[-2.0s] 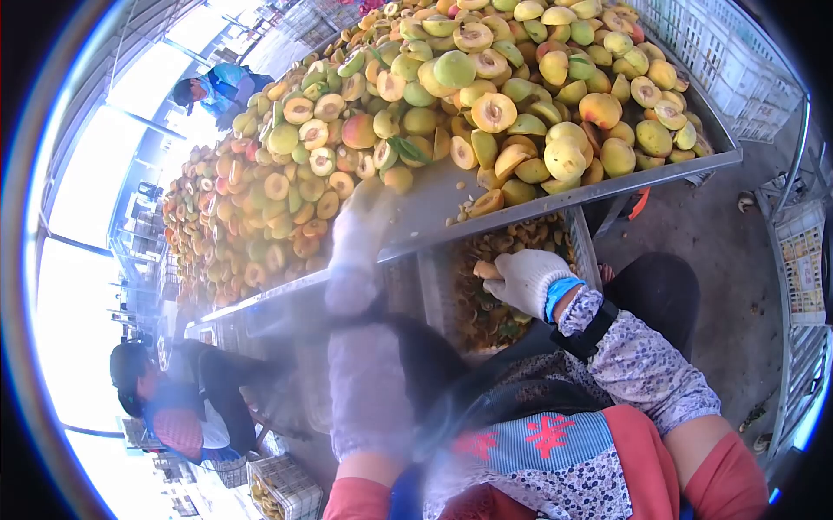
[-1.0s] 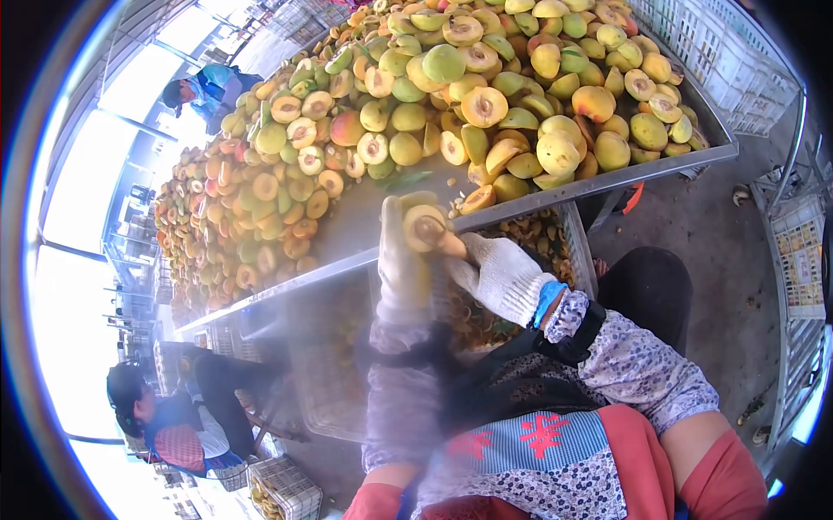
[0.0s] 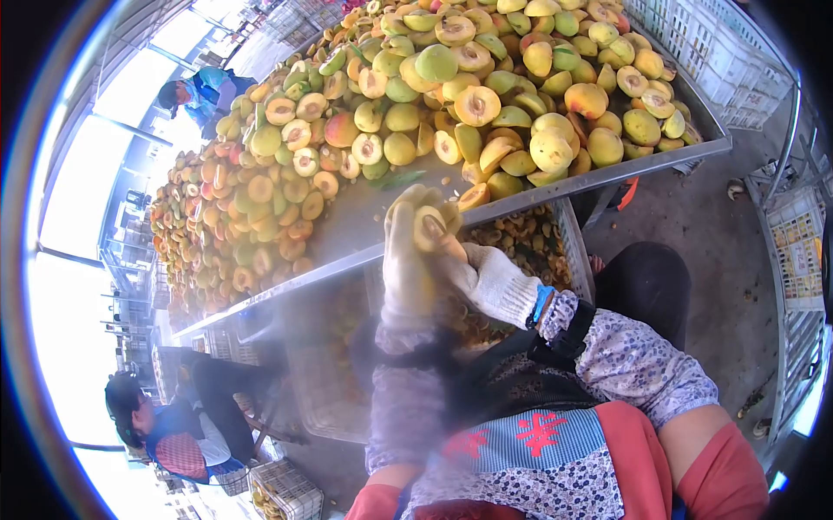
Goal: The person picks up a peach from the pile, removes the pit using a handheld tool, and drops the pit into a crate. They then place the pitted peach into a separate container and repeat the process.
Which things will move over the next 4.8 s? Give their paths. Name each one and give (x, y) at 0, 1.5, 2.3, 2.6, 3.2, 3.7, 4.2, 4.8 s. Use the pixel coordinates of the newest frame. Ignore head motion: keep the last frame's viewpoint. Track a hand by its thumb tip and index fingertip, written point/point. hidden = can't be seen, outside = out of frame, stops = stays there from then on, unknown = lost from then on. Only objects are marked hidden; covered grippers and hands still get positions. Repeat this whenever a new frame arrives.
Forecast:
wooden-handled pitting tool: (450, 247) (454, 273) (445, 286) (480, 277) (483, 264) (458, 223) (452, 231) (450, 244)
yellow peach half: (431, 229) (432, 250) (416, 258) (333, 300) hidden hidden hidden hidden
yellow peach half: (478, 105) (478, 105) (478, 105) (478, 105) (478, 105) (427, 202) (423, 214) (430, 220)
left hand: (384, 204)/(416, 190) (410, 202)/(447, 219) (378, 218)/(399, 218) (298, 270)/(316, 264) (457, 128)/(448, 121) (424, 212)/(409, 179) (391, 201)/(421, 187) (425, 209)/(426, 187)
right hand: (442, 260)/(443, 264) (443, 283)/(463, 318) (439, 303)/(450, 317) (486, 291)/(491, 285) (485, 279)/(506, 272) (456, 242)/(467, 231) (448, 247)/(459, 244) (442, 255)/(442, 277)

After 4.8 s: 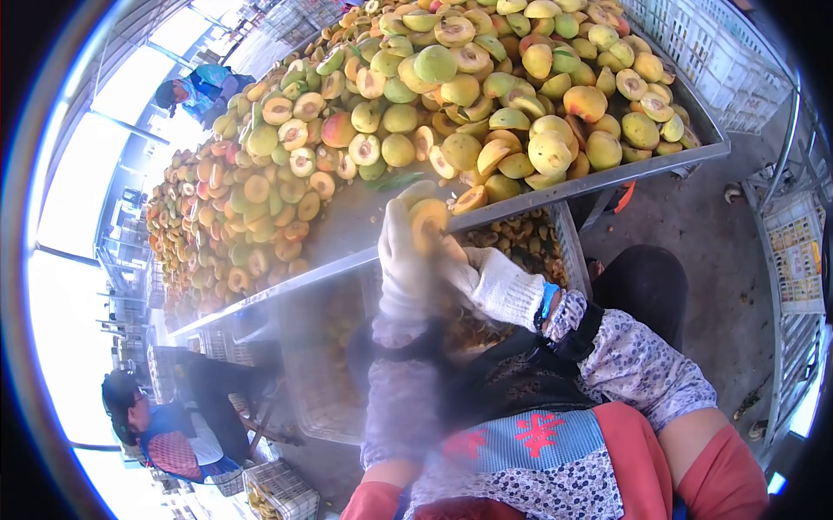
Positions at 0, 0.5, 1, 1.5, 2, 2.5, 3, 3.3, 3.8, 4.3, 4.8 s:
wooden-handled pitting tool: (448, 247) (445, 251) (434, 273) (462, 298) (472, 268) (454, 228) (448, 255) (447, 256) (439, 271) (454, 279) (459, 279)
yellow peach half: (428, 224) (426, 235) (423, 248) hidden hidden hidden hidden hidden hidden hidden hidden
yellow peach half: (461, 152) (461, 152) (461, 152) (461, 152) (442, 157) (424, 216) (425, 237) (427, 231) (427, 250) (434, 251) hidden
left hand: (423, 212)/(423, 189) (395, 205)/(430, 202) (393, 207)/(411, 218) (312, 252)/(298, 246) (456, 167)/(434, 136) (389, 183)/(440, 209) (410, 205)/(435, 220) (405, 205)/(430, 200) (404, 202)/(437, 204) (418, 203)/(450, 209) (337, 220)/(326, 209)
right hand: (440, 258)/(439, 280) (444, 266)/(453, 302) (431, 290)/(444, 327) (463, 311)/(479, 308) (475, 288)/(493, 277) (452, 249)/(460, 234) (445, 275)/(449, 271) (438, 271)/(440, 294) (440, 285)/(457, 325) (447, 298)/(469, 321) (462, 293)/(481, 286)

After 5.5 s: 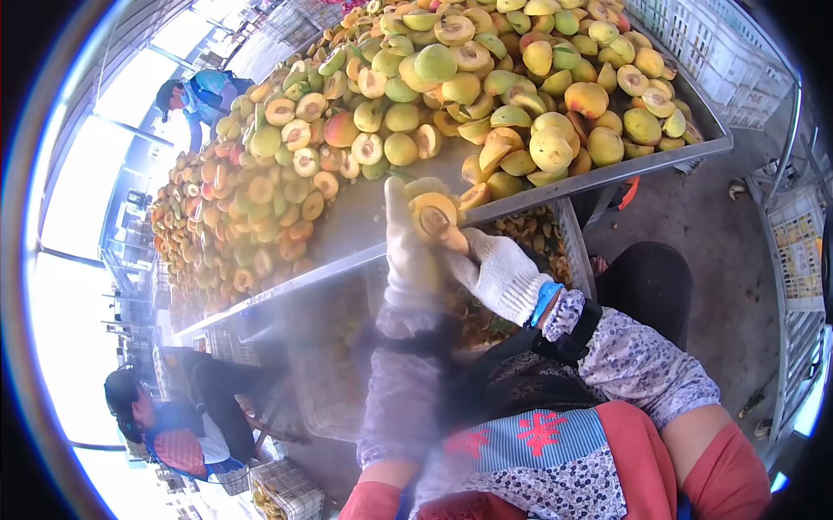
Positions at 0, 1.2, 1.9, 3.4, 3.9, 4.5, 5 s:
wooden-handled pitting tool: (453, 239) (451, 247) (457, 246) (457, 252) (456, 256) (459, 264) (454, 268)
yellow peach half: (433, 214) (427, 221) (432, 229) (437, 232) (430, 238) (435, 248) (432, 242)
left hand: (398, 201)/(436, 184) (390, 201)/(425, 194) (391, 201)/(431, 198) (407, 198)/(428, 195) (426, 214)/(423, 199) (399, 208)/(429, 205) (401, 197)/(431, 204)
right hand: (446, 253)/(458, 250) (435, 270)/(437, 283) (456, 259)/(476, 257) (451, 269)/(456, 263) (451, 271)/(459, 271) (458, 280)/(469, 275) (440, 282)/(439, 283)

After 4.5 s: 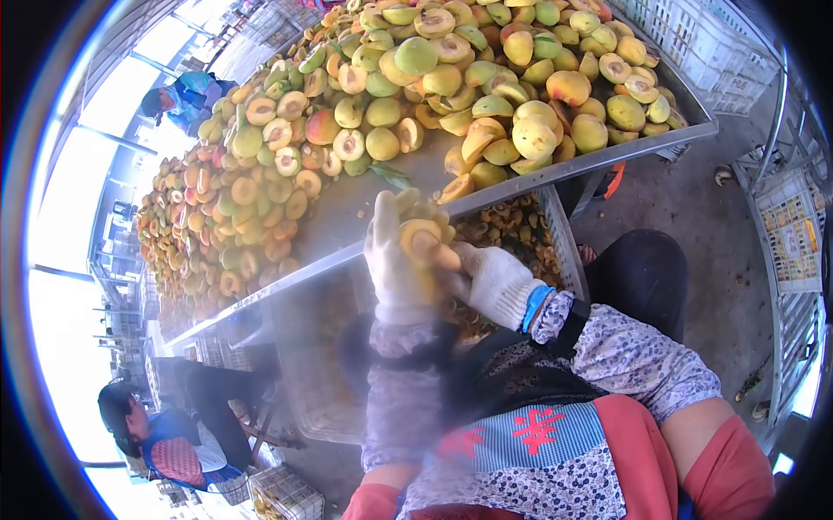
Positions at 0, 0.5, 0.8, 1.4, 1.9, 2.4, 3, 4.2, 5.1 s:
wooden-handled pitting tool: (445, 256) (440, 260) (444, 254) (436, 261) (449, 261) (440, 268) (460, 282) (441, 258) (431, 255)
yellow peach half: (420, 240) (417, 233) (416, 239) (419, 233) (437, 237) (433, 245) (309, 270) hidden hidden
orange-yellow peach half: (478, 143) (478, 143) (478, 143) (478, 143) (478, 143) (478, 143) (478, 143) (368, 221) (401, 243)
left hand: (381, 200)/(412, 197) (383, 188)/(414, 196) (405, 203)/(413, 203) (401, 204)/(410, 195) (433, 200)/(442, 206) (408, 201)/(444, 212) (272, 248)/(285, 230) (346, 211)/(363, 198) (378, 231)/(393, 219)
right hand: (445, 272)/(456, 267) (427, 275)/(425, 276) (452, 272)/(465, 263) (426, 287)/(429, 292) (436, 274)/(456, 305) (438, 283)/(460, 324) (457, 299)/(480, 291) (442, 268)/(452, 306) (427, 270)/(437, 266)

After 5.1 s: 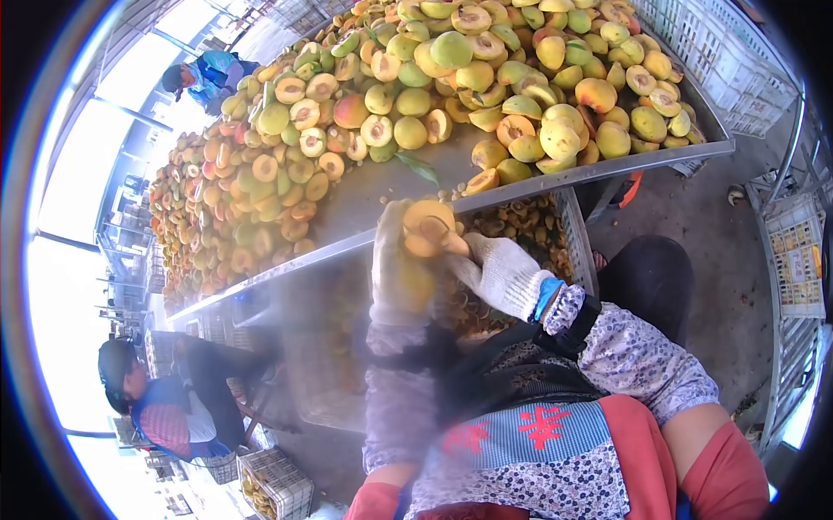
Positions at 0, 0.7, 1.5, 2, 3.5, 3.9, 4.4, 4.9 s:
wooden-handled pitting tool: (454, 243) (448, 256) (449, 274) (445, 269) (481, 223) (462, 216) (457, 246) (457, 250)
orange-yellow peach half: (428, 227) (432, 227) (429, 245) (441, 246) hidden hidden hidden hidden
orange-yellow peach half: (489, 153) (489, 153) (489, 153) (489, 153) (420, 162) (434, 196) (442, 215) (440, 226)
left hand: (406, 214)/(420, 205) (424, 213)/(419, 206) (398, 202)/(428, 200) (415, 199)/(442, 198) (419, 146)/(417, 139) (398, 171)/(441, 174) (419, 191)/(447, 187) (404, 186)/(441, 183)
right hand: (450, 257)/(458, 255) (441, 273)/(439, 278) (446, 263)/(461, 309) (446, 275)/(469, 322) (485, 246)/(495, 232) (460, 232)/(477, 231) (447, 261)/(443, 262) (448, 265)/(455, 291)

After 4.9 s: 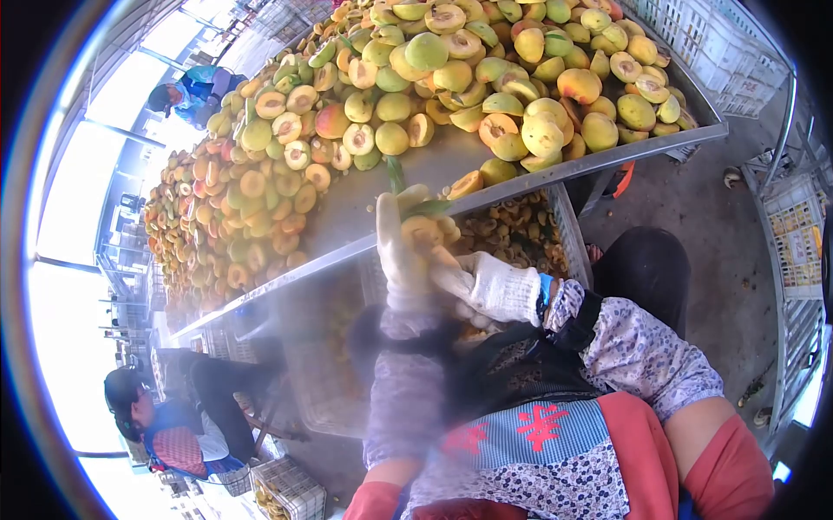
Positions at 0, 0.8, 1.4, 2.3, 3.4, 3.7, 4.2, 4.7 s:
wooden-handled pitting tool: (442, 257) (460, 277) (472, 273) (477, 258) (458, 226) (451, 240) (456, 236) (452, 250)
orange-yellow peach half: (420, 237) (403, 234) (390, 262) hidden hidden hidden hidden hidden
orange peach half: (465, 186) (465, 186) (465, 186) hidden (432, 205) (430, 211) (431, 221) (429, 223)
left hand: (383, 198)/(422, 191) (364, 198)/(400, 187) (379, 239)/(377, 212) (429, 150)/(429, 144) (412, 180)/(439, 174) (425, 196)/(429, 180) (409, 197)/(443, 195) (410, 206)/(430, 196)
right hand: (433, 274)/(443, 298) (458, 295)/(473, 289) (475, 290)/(492, 278) (488, 268)/(499, 268) (453, 242)/(463, 238) (438, 259)/(435, 271) (459, 252)/(478, 252) (440, 271)/(438, 275)

